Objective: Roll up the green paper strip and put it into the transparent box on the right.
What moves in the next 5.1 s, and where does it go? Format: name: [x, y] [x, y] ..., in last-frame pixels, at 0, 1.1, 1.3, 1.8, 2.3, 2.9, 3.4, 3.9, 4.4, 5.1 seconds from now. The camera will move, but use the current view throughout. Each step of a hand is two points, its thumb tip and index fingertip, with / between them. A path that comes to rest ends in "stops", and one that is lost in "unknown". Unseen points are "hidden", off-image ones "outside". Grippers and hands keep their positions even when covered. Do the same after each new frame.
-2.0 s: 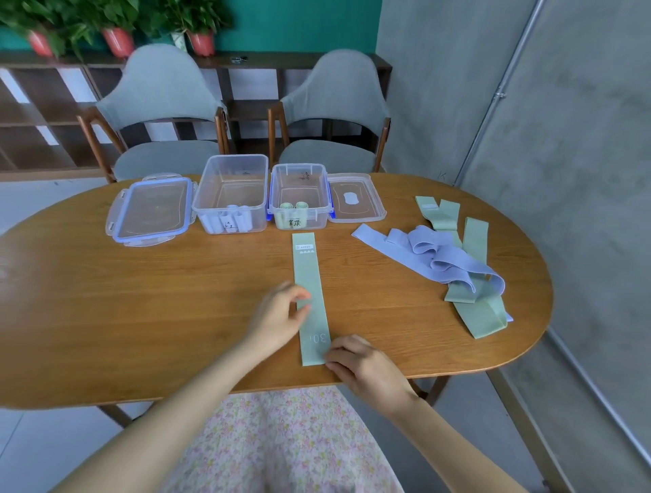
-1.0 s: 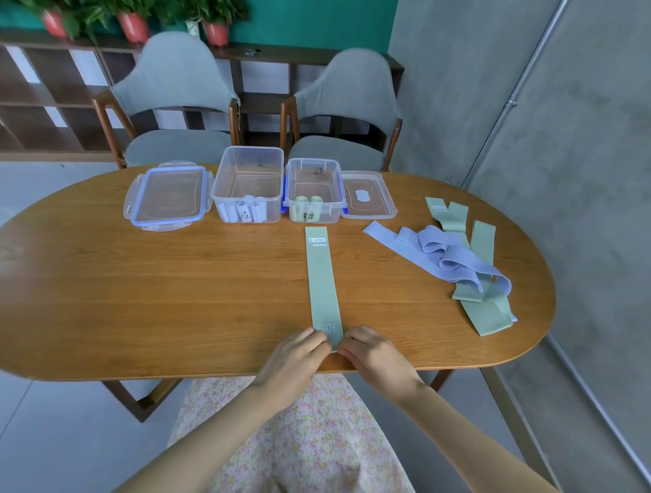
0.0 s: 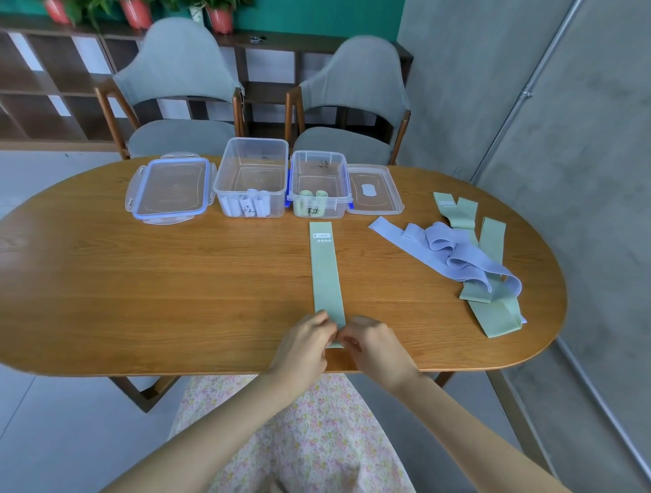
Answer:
green paper strip: [327, 284] [327, 281] [327, 281] [326, 281] [326, 281] [326, 276] [325, 273] [325, 266] [324, 259] [324, 272]
left hand: [314, 345]/[327, 346] [310, 367]/[328, 352] [316, 368]/[332, 355] [307, 360]/[327, 349] [316, 335]/[323, 335] [322, 323]/[324, 329] [321, 308]/[319, 309] [323, 298]/[320, 296] [321, 281]/[319, 281] [310, 299]/[315, 297]
right hand: [352, 340]/[342, 343] [352, 333]/[341, 336] [354, 352]/[344, 343] [344, 340]/[344, 340] [341, 337]/[345, 337] [341, 325]/[341, 326] [338, 317]/[335, 313] [334, 306]/[333, 302] [336, 290]/[336, 285] [336, 301]/[336, 312]

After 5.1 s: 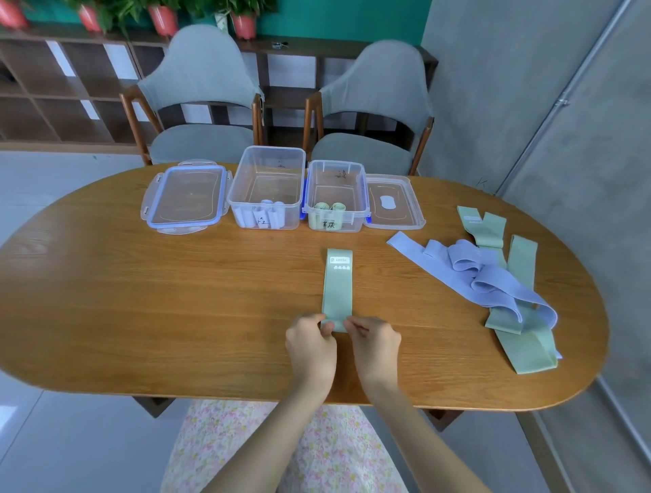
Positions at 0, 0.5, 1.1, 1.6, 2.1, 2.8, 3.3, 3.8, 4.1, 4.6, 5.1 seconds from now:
green paper strip: [338, 292] [332, 314] [333, 309] [335, 313] [339, 314] [333, 316] [329, 313] [329, 309] [328, 314] [327, 310] [330, 304]
left hand: [322, 320]/[327, 318] [323, 338]/[322, 340] [319, 337]/[324, 334] [319, 339]/[325, 347] [321, 328]/[323, 334] [319, 329]/[324, 342] [319, 328]/[325, 341] [318, 326]/[327, 328] [315, 323]/[321, 332] [315, 313]/[317, 324] [320, 299]/[323, 310]
right hand: [350, 324]/[350, 336] [344, 352]/[339, 358] [347, 340]/[341, 347] [348, 344]/[348, 366] [350, 345]/[346, 359] [347, 335]/[343, 337] [349, 330]/[344, 353] [348, 326]/[344, 344] [344, 326]/[338, 329] [343, 315]/[336, 325] [343, 311]/[338, 316]

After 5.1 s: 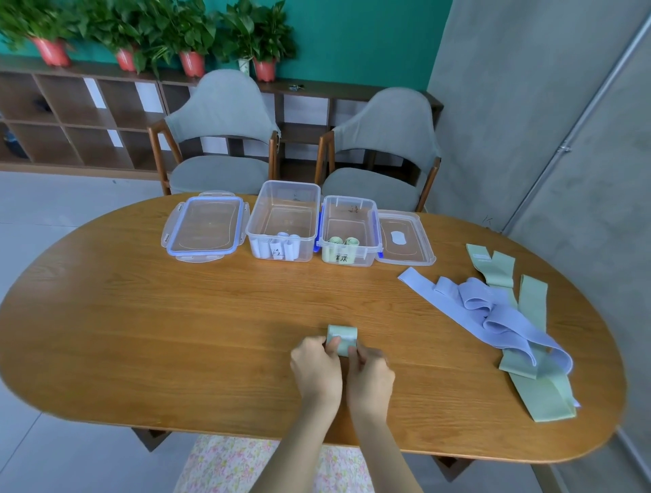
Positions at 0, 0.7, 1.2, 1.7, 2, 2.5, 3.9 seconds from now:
green paper strip: [343, 340] [338, 330] [341, 333] [339, 326] [344, 322] [354, 319] [366, 238]
left hand: [333, 334]/[335, 346] [330, 322]/[326, 320] [336, 321]/[331, 316] [340, 317]/[330, 326] [342, 309]/[339, 331] [355, 304]/[351, 331] [357, 242]/[345, 217]
right hand: [355, 347]/[349, 352] [354, 325]/[348, 336] [351, 317]/[348, 323] [351, 316]/[342, 315] [349, 315]/[341, 321] [361, 312]/[347, 323] [368, 234]/[370, 233]

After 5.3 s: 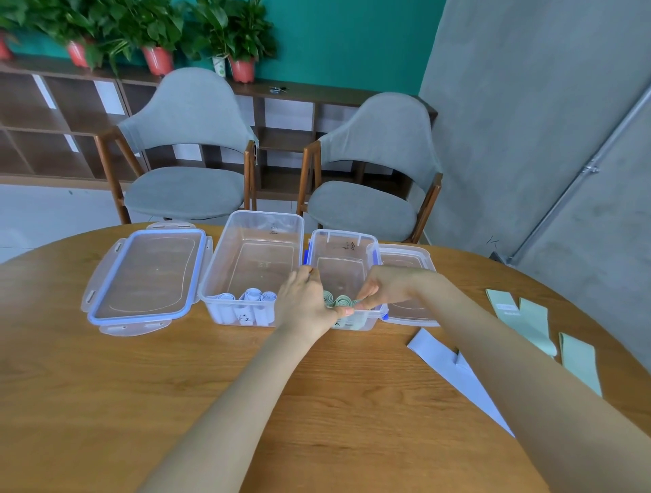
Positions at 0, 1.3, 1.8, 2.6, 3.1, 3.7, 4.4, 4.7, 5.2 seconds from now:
left hand: [355, 303]/[318, 273] [354, 302]/[320, 272] [353, 301]/[319, 270] [353, 302]/[319, 273] [353, 301]/[319, 272] [354, 301]/[320, 275] [352, 284]/[344, 263] [417, 347]/[411, 335] [429, 353]/[430, 352]
right hand: [355, 306]/[353, 304] [355, 305]/[352, 300] [353, 305]/[357, 306] [363, 305]/[357, 305] [365, 304]/[358, 303] [371, 299]/[355, 298] [428, 279]/[414, 270] [457, 345]/[442, 334] [443, 353]/[441, 345]

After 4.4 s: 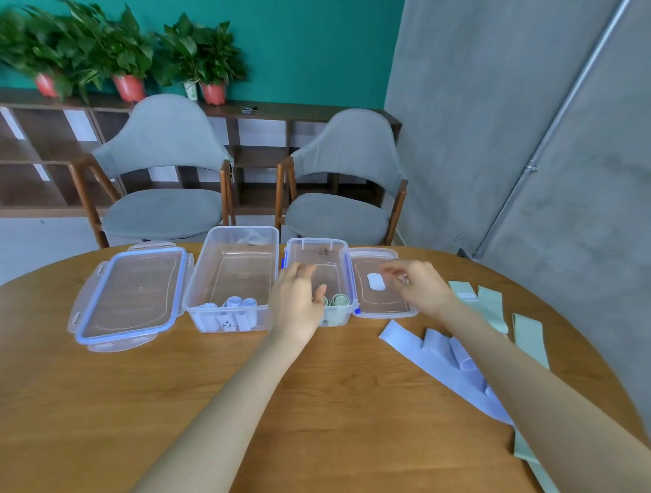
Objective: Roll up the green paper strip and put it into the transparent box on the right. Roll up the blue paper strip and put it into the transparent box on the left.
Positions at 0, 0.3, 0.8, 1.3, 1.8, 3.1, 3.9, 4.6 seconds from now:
blue paper strip: [448, 374] [448, 374] [440, 381] [365, 353] [302, 451] [320, 444] [316, 448] [316, 454]
left hand: [322, 283]/[314, 266] [384, 334]/[380, 326] [397, 340]/[397, 338] [366, 299]/[360, 297] [248, 367]/[250, 368] [294, 360]/[290, 354] [303, 447]/[307, 426] outside
right hand: [390, 274]/[378, 267] [421, 331]/[409, 323] [410, 339]/[409, 333] [382, 392]/[386, 398] [316, 474]/[310, 442] outside outside outside

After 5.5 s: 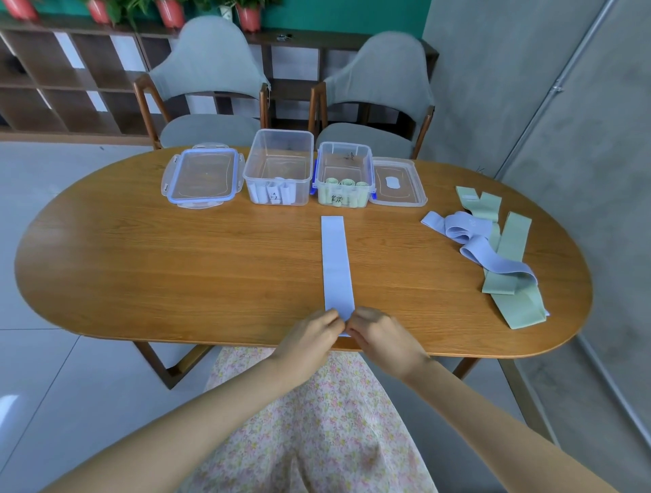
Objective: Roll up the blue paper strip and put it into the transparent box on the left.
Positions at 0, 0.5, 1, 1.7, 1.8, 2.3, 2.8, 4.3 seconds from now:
blue paper strip: [337, 274] [337, 272] [337, 271] [337, 269] [337, 269] [336, 268] [336, 265] [337, 253]
left hand: [316, 348]/[332, 341] [317, 341]/[325, 352] [317, 359]/[332, 347] [319, 361]/[334, 348] [318, 350]/[335, 341] [321, 321]/[333, 319] [324, 311]/[332, 318] [331, 286]/[332, 283]
right hand: [357, 333]/[353, 334] [362, 349]/[356, 343] [360, 331]/[354, 335] [354, 342]/[354, 337] [356, 338]/[353, 336] [351, 328]/[346, 323] [350, 313]/[345, 312] [350, 287]/[351, 290]

